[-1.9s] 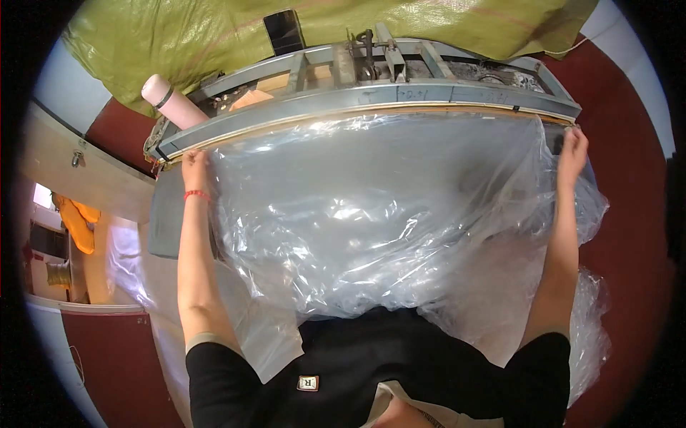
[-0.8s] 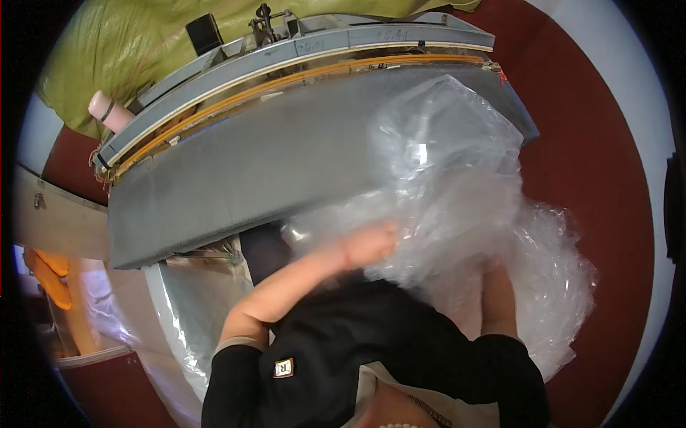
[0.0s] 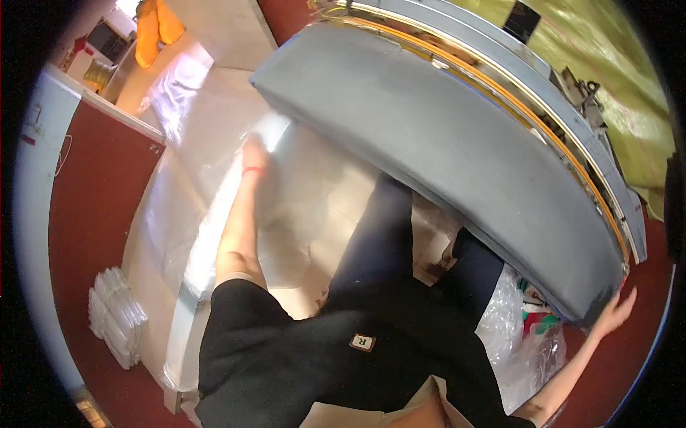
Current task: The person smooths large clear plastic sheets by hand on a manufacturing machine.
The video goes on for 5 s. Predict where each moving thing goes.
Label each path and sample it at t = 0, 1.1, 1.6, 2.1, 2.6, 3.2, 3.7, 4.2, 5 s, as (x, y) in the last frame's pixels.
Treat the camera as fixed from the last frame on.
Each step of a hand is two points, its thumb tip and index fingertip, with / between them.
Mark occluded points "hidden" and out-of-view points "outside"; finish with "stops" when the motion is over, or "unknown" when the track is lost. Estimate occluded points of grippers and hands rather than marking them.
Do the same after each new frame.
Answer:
clear plastic sheet: (273, 203) (302, 215) (356, 208) (452, 260) (424, 185) (468, 222) (453, 216) (468, 213) (456, 214)
left hand: (261, 146)/(259, 138) (445, 289)/(444, 282) (519, 182)/(514, 180) (445, 266)/(449, 256) outside (373, 68)/(369, 47) (310, 52)/(312, 38) (332, 60)/(329, 43) (299, 51)/(292, 39)
right hand: (623, 295)/(636, 290) (431, 246)/(427, 238) (479, 300)/(468, 273) (603, 359)/(604, 358) (592, 296)/(594, 300) (640, 288)/(644, 285) (599, 290)/(605, 291) (620, 272)/(623, 273) (602, 281)/(605, 282)

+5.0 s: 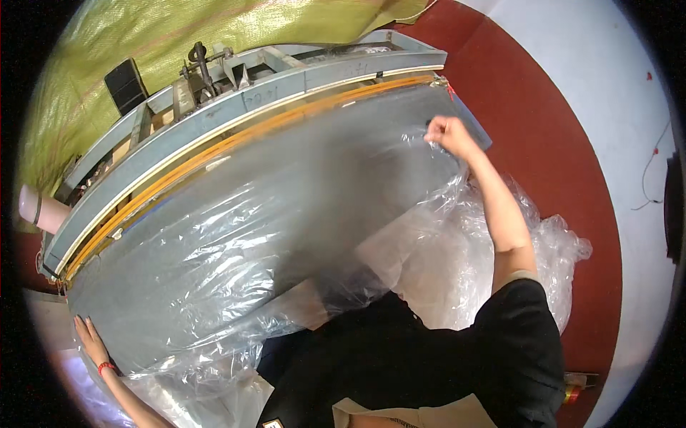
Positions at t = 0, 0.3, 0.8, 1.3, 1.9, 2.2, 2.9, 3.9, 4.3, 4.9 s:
clear plastic sheet: (284, 241) (284, 232) (284, 232) (252, 246) (215, 270) (215, 270) (215, 270) (215, 270) hidden hidden
large clear plastic sheet: hidden hidden hidden hidden outside outside outside (228, 408) (350, 262) (323, 236)
left hand: (87, 321)/(76, 316) (86, 325)/(76, 320) (79, 332)/(75, 330) (112, 400)/(107, 398) outside outside outside unknown
right hand: (431, 129)/(435, 124) (412, 97)/(406, 82) (435, 120)/(445, 109) (400, 114)/(411, 94) (349, 85)/(354, 65) (361, 83)/(366, 64) (345, 90)/(345, 74) (398, 247)/(398, 247) (498, 97)/(498, 90) (427, 125)/(431, 116)

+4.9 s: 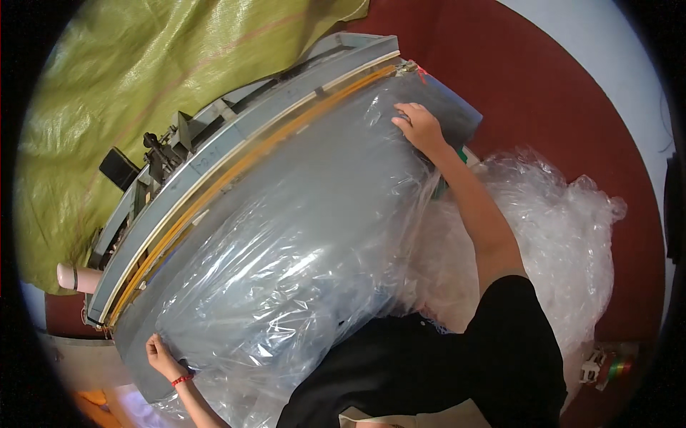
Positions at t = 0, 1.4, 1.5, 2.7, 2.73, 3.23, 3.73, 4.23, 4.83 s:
large clear plastic sheet: (300, 262) (237, 348) (219, 348) (258, 314) (255, 306) (272, 252) (259, 264) (238, 299) (219, 368)
left hand: (155, 335)/(159, 338) (120, 397)/(120, 396) (94, 394)/(91, 390) (139, 328)/(139, 329) (132, 325)/(134, 328) (114, 316)/(118, 318) (113, 319)/(115, 315) (123, 330)/(123, 327) (150, 393)/(145, 388)
right hand: (396, 120)/(399, 109) (434, 92)/(439, 91) (434, 90)/(441, 89) (486, 83)/(489, 82) (484, 81)/(487, 81) (390, 68)/(393, 70) (406, 62)/(404, 64) (440, 75)/(441, 74) (144, 325)/(132, 312)

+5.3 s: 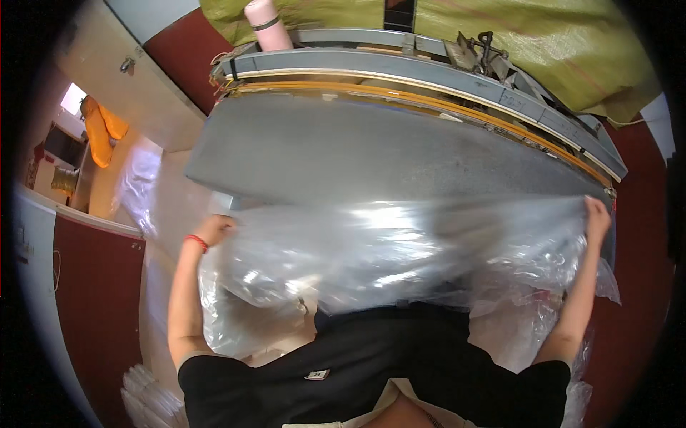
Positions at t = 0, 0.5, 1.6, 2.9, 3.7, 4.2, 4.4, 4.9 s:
large clear plastic sheet: (397, 257) (445, 237) (506, 266) (417, 229) (394, 224) (440, 213) (452, 214) (454, 198)
left hand: (234, 232)/(234, 229) (221, 109)/(218, 105) (580, 229)/(575, 233) (173, 123)/(170, 106) (314, 131)/(313, 116) (292, 88)/(296, 96) (262, 97)/(263, 104) (253, 88)/(254, 93)
right hand: (590, 200)/(590, 200) (615, 238)/(615, 242) (612, 234)/(611, 237) (614, 233)/(616, 238) (619, 240)/(618, 242) (636, 244)/(632, 240) (610, 197)/(608, 200) (606, 186)/(605, 190)

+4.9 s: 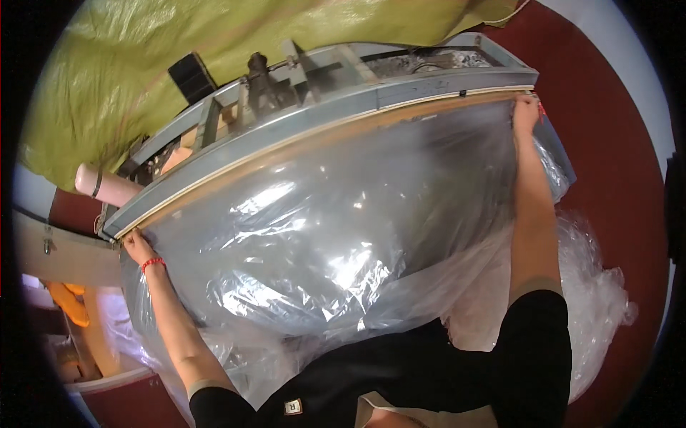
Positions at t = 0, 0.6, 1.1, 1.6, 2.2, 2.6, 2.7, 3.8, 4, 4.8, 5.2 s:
large clear plastic sheet: (338, 235) (325, 262) (257, 324) (277, 317) (351, 322) (293, 287) (309, 274) (431, 260) (423, 282) (318, 287) (330, 265)
left hand: (134, 228)/(137, 232) (138, 243)/(137, 241) (131, 326)/(127, 325) (228, 363)/(230, 358) (226, 359)/(229, 356) (70, 266)/(71, 265) (97, 251)/(96, 253) (492, 187)/(489, 183) (413, 343)/(430, 333) (228, 344)/(224, 342) (204, 290)/(184, 266)
right hand: (518, 94)/(519, 98) (537, 107)/(537, 106) (238, 184)/(227, 160) (314, 159)/(320, 156) (585, 166)/(588, 170) (523, 126)/(524, 126) (529, 128)/(530, 128) (532, 133)/(537, 137) (535, 136)/(540, 136) (538, 130)/(543, 134) (539, 129)/(544, 132)

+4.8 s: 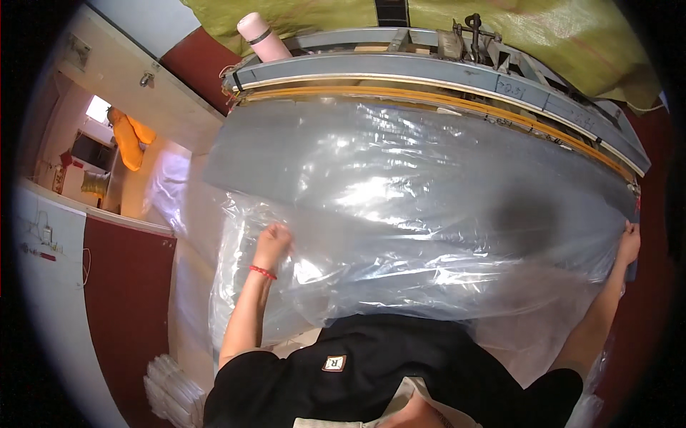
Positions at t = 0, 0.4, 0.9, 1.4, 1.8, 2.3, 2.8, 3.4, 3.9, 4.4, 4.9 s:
large clear plastic sheet: (413, 230) (411, 230) (418, 233) (434, 229) (457, 203) (454, 200) (457, 224) (419, 258) (377, 268) (378, 254) (380, 221)
left hand: (292, 235)/(288, 231) (318, 169)/(315, 138) (320, 146)/(310, 133) (301, 120)/(300, 123) (275, 91)/(276, 95) (261, 97)/(267, 95) (294, 111)/(297, 117) (385, 150)/(379, 148) (368, 168)/(355, 166) (218, 219)/(219, 209) (236, 150)/(218, 138)
right hand: (630, 220)/(631, 227) (631, 221)/(632, 226) (638, 229)/(637, 231) (654, 245)/(651, 241) (623, 170)/(622, 175) (626, 174)/(627, 176) (646, 237)/(644, 235) (446, 184)/(451, 138) (376, 174)/(368, 174) (593, 169)/(589, 163) (634, 223)/(635, 228)

